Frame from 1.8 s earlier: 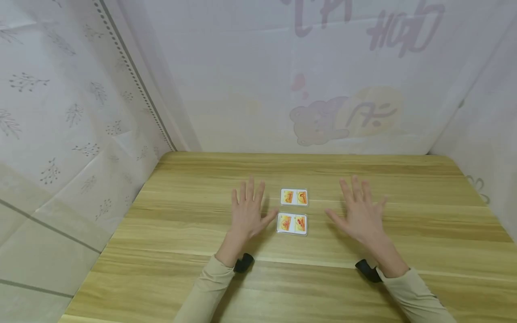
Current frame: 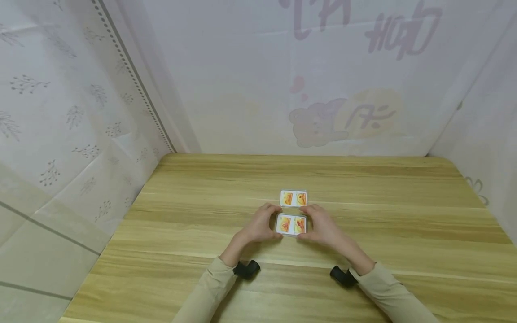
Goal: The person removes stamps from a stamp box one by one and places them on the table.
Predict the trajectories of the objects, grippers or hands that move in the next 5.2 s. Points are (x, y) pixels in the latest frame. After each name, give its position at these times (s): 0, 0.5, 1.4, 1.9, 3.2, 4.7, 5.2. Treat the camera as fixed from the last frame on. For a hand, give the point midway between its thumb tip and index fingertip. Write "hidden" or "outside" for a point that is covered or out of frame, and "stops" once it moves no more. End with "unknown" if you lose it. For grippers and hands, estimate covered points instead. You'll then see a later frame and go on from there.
clear plastic box lid: (292, 224) (291, 224) (291, 225) (292, 224) (322, 223) (348, 225) (354, 227)
right hand: (293, 225) (290, 227) (290, 228) (294, 225) (322, 223) (348, 227) (354, 229)

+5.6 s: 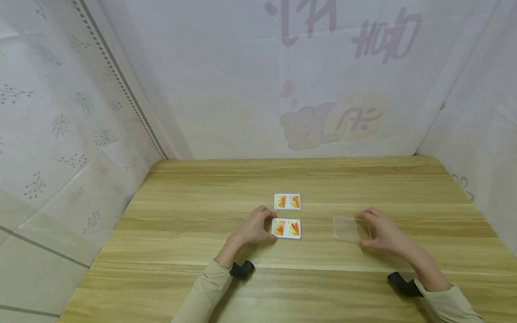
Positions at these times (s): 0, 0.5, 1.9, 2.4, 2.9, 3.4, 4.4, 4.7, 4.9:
clear plastic box lid: (352, 228) (358, 229) stops
right hand: (353, 230) (359, 232) (362, 234) (359, 230) (350, 225) (339, 221) (321, 219) (316, 219) (312, 220)

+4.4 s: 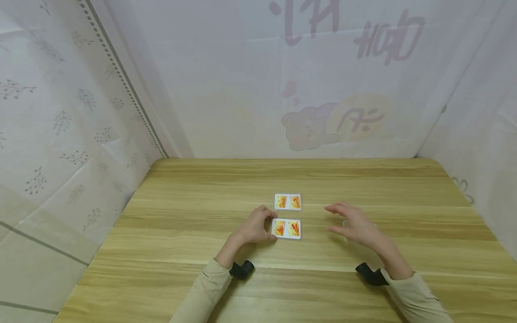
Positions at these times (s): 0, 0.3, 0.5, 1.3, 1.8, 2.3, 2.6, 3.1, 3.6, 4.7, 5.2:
right hand: (321, 220) (316, 220) (313, 220) (301, 221) (294, 222) (290, 224) stops

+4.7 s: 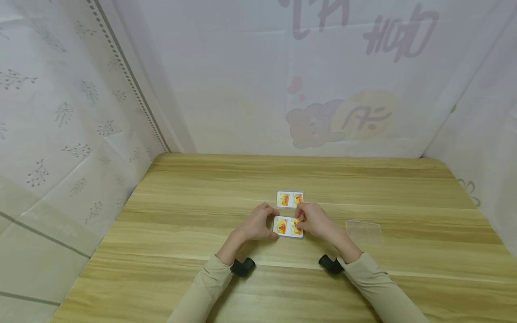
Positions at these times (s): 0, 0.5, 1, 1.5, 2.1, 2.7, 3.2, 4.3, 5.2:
yellow and red stamp: (296, 227) (296, 227) (297, 227) (297, 226) (297, 225) (298, 224) (298, 224) (307, 221) (317, 219)
right hand: (291, 224) (292, 224) (292, 224) (292, 224) (293, 221) (294, 221) (295, 220) (304, 217) (313, 215)

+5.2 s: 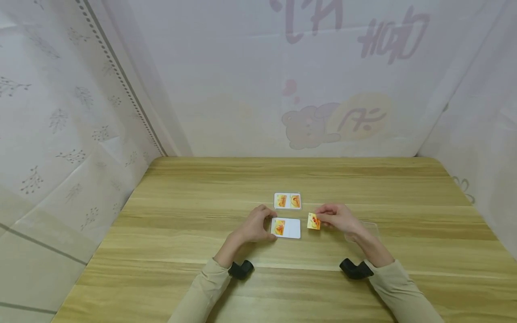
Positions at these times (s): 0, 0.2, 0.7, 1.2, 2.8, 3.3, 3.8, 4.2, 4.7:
yellow and red stamp: (314, 221) (316, 221) (321, 222) (325, 222) (330, 228) stops
right hand: (310, 217) (312, 217) (317, 218) (321, 218) (326, 225) stops

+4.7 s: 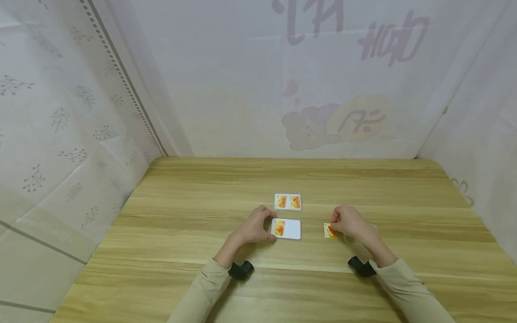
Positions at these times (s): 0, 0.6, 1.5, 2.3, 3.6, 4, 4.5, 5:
right hand: (327, 227) (323, 220) (312, 217) (302, 217) (287, 217) (281, 218) (277, 220) (274, 224)

